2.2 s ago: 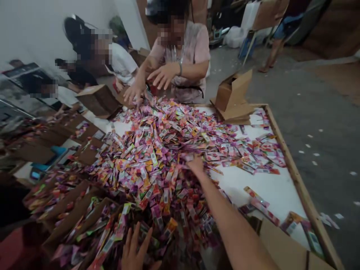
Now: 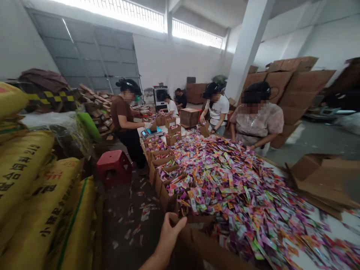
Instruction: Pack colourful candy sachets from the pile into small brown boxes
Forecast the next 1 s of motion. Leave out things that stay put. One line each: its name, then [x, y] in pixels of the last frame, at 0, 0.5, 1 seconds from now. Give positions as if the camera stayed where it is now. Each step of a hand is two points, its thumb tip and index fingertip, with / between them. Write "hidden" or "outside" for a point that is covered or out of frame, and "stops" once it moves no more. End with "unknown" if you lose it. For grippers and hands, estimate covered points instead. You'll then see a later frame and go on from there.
small brown cardboard box: [208, 251] [209, 253] [203, 258]
left hand: [186, 220]/[179, 219] [191, 249]/[188, 220] [190, 237]/[193, 232]

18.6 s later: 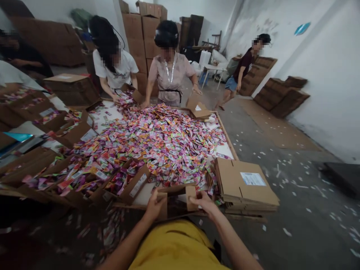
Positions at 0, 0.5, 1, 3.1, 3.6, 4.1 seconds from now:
small brown cardboard box: [177, 202] [175, 201] [174, 199] hidden [177, 176] [177, 176]
handful of colourful candy sachets: hidden hidden hidden [184, 160] [175, 163] [178, 168]
left hand: [166, 197]/[164, 189] [162, 195]/[165, 192] [175, 195]/[176, 195] unknown
right hand: [189, 199]/[193, 195] [194, 206]/[190, 192] [181, 195]/[179, 200] [188, 157]/[187, 154] [187, 165]/[184, 152] [182, 171]/[178, 171]

